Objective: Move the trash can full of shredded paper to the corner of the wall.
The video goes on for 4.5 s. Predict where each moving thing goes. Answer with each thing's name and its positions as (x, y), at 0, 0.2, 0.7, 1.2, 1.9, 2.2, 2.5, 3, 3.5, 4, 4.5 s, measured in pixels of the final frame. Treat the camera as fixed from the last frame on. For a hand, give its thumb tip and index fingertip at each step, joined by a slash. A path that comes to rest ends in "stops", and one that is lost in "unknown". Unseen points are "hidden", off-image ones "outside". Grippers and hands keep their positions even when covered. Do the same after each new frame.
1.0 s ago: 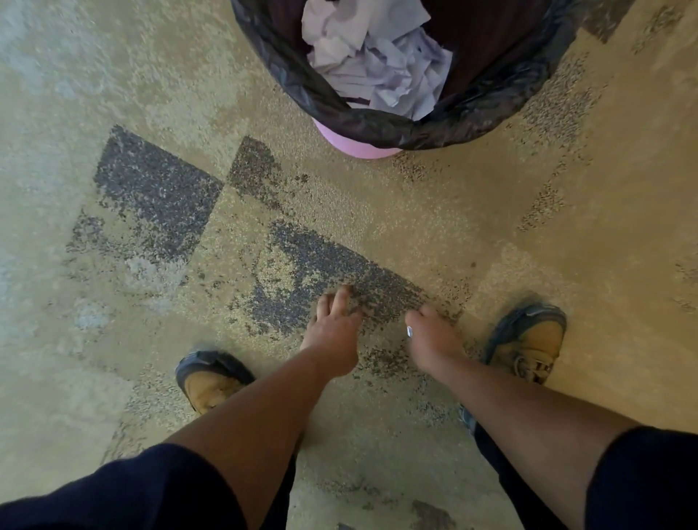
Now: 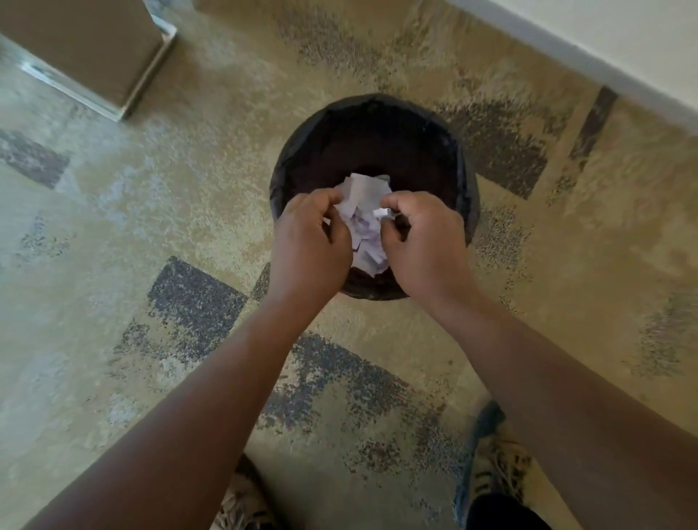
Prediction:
pink trash can with black liner: (374, 195) (374, 195) (374, 210) (397, 177) hidden hidden hidden hidden hidden outside outside
left hand: (330, 210)/(335, 191) (321, 224)/(327, 199) (285, 202)/(297, 196) outside unknown
right hand: (391, 218)/(386, 200) (404, 228)/(400, 204) (460, 214)/(461, 199) outside unknown

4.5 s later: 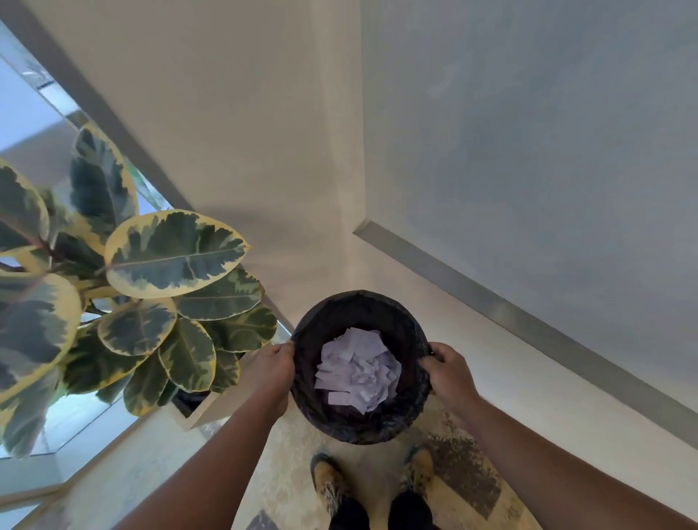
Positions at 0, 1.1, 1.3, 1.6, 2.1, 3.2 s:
pink trash can with black liner: (360, 367) (354, 344) (355, 338) (352, 329) stops
left hand: (286, 346)/(295, 358) (318, 348)/(323, 340) (323, 342)/(324, 333) (320, 334)/(322, 327) (321, 332)/(326, 327) (324, 327)/(323, 324)
right hand: (421, 359)/(414, 358) (389, 343)/(388, 347) (386, 338)/(384, 339) (383, 330)/(380, 325) (385, 327)/(382, 318) (384, 325)/(387, 320)

